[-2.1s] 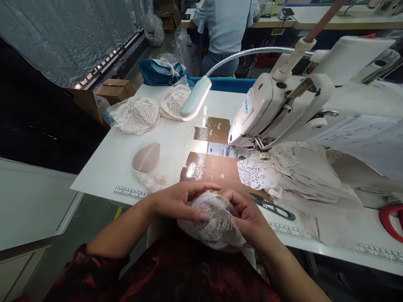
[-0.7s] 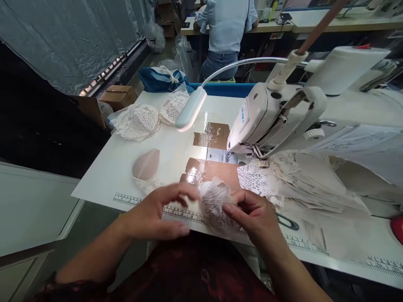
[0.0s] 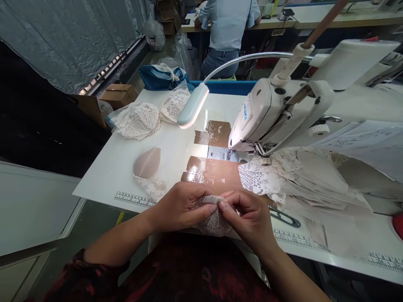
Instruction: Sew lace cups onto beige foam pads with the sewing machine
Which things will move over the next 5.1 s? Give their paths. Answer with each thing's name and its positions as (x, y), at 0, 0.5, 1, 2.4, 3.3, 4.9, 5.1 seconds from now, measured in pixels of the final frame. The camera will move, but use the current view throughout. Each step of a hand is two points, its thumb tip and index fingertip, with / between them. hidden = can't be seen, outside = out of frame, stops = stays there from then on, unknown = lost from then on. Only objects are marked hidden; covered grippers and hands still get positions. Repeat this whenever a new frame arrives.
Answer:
white lace cup with beige foam pad: (212, 216) (213, 218) (202, 223) (210, 170) (209, 158) (171, 164) (152, 170)
left hand: (215, 208)/(217, 205) (222, 209)/(216, 209) (207, 209)/(198, 210) (226, 168)/(228, 165) (222, 160)/(226, 152) (171, 178)/(171, 169) (168, 191)/(167, 168)
right hand: (219, 202)/(222, 211) (221, 203)/(225, 211) (238, 204)/(233, 204) (238, 175)/(227, 169) (238, 174)/(227, 163) unknown

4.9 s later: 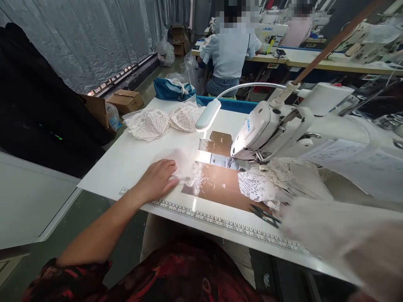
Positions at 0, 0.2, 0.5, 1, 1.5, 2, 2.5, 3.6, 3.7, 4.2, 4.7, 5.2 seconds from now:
white lace cup with beige foam pad: (176, 166) (159, 169) (152, 160) stops
white lace cup with beige foam pad: hidden hidden (221, 211) (211, 220) (212, 224) (209, 199) (208, 208) (223, 216) (223, 222) (220, 204) (212, 210) (215, 209)
left hand: (177, 179)/(176, 171) (175, 189)/(175, 168) (192, 198)/(195, 196) (205, 211)/(221, 189) (215, 209)/(217, 197) (213, 195)/(207, 190) (216, 212)/(214, 202) (216, 212)/(223, 191) (216, 215)/(225, 196) (191, 197)/(193, 193) (221, 212)/(218, 209) (220, 200)/(216, 207)

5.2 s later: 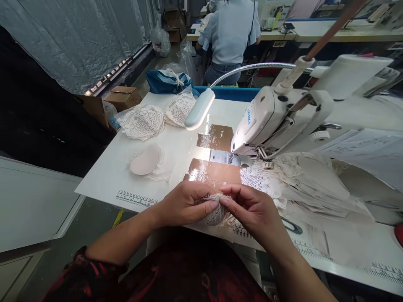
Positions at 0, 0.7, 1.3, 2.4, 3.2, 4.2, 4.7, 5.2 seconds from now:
white lace cup with beige foam pad: (214, 211) (201, 201) (206, 168) (212, 158) (206, 189) (216, 190) (213, 188) (210, 176)
left hand: (218, 204)/(213, 212) (197, 169)/(192, 177) (227, 182)/(222, 182) (227, 166)/(232, 160) (215, 175)/(226, 175) (223, 182)/(226, 179) (221, 176)/(228, 165) (215, 169)/(227, 164)
right hand: (220, 199)/(218, 196) (234, 187)/(230, 183) (241, 179)/(230, 180) (241, 179)/(228, 167) (237, 184)/(223, 180) (243, 183)/(232, 180) (242, 179)/(231, 171) (242, 178)/(231, 173)

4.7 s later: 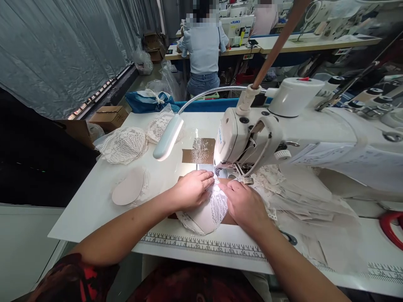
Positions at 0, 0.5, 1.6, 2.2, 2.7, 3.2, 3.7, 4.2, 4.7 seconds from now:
white lace cup with beige foam pad: (203, 206) (198, 195) (192, 189) (190, 189) (191, 190) (193, 189) (194, 173) (195, 168) (197, 189)
left hand: (209, 193)/(215, 179) (202, 186)/(213, 179) (210, 202)/(217, 200) (207, 201)/(216, 197) (209, 202)/(217, 199) (206, 198)/(217, 192) (207, 183)/(216, 181) (206, 176)/(216, 172) (203, 185)/(197, 186)
right hand: (230, 193)/(219, 185) (229, 192)/(219, 188) (235, 215)/(219, 204) (235, 213)/(218, 203) (234, 208)/(219, 199) (233, 206)/(220, 201) (228, 192)/(216, 182) (230, 190)/(215, 179) (229, 189)/(217, 182)

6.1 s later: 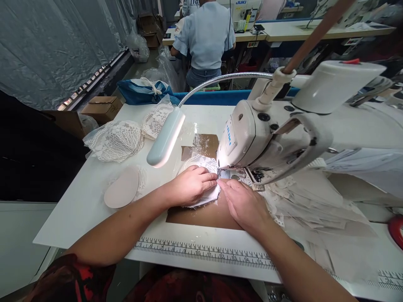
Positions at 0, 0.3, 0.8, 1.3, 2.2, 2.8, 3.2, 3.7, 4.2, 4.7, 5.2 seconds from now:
white lace cup with beige foam pad: (200, 180) (199, 178) (197, 174) (197, 173) (196, 172) (197, 173) (197, 173) (198, 173) (198, 171) stops
left hand: (209, 191)/(218, 184) (213, 189)/(220, 182) (212, 189)/(217, 182) (209, 193)/(214, 189) (210, 198)/(210, 196) (210, 193)/(218, 188) (211, 196)/(216, 190) (213, 192)/(217, 184) (211, 197)/(211, 195) (205, 194)/(214, 192) (204, 195)/(214, 192)
right hand: (230, 192)/(218, 181) (230, 193)/(218, 183) (230, 189)/(219, 179) (232, 192)/(218, 182) (228, 193)/(215, 188) (232, 197)/(218, 189) (232, 198)/(219, 189) (231, 189)/(220, 179) (232, 197)/(216, 192) (232, 197)/(217, 194) (230, 196)/(216, 190)

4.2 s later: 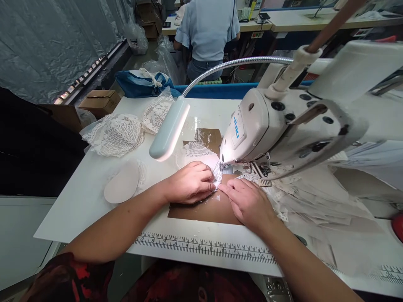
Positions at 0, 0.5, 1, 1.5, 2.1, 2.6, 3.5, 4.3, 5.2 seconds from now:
white lace cup with beige foam pad: (122, 183) (122, 183) (122, 183) (122, 183) (122, 183) (124, 187) (127, 193) (209, 216) (210, 209)
white lace cup with beige foam pad: (200, 166) (200, 165) (201, 165) (200, 164) (200, 164) (198, 161) (184, 156) stops
left hand: (214, 192)/(214, 190) (207, 189)/(217, 188) (207, 190)/(216, 188) (215, 186)/(217, 182) (213, 191)/(221, 184) (212, 183)/(217, 174) (153, 160)/(143, 161) (220, 204)/(220, 194) (212, 177)/(207, 180)
right hand: (235, 192)/(219, 188) (235, 193)/(219, 189) (233, 192)/(218, 185) (234, 186)/(221, 176) (234, 188)/(219, 181) (235, 186)/(220, 176) (232, 186)/(222, 180) (232, 192)/(227, 190) (227, 197)/(222, 195)

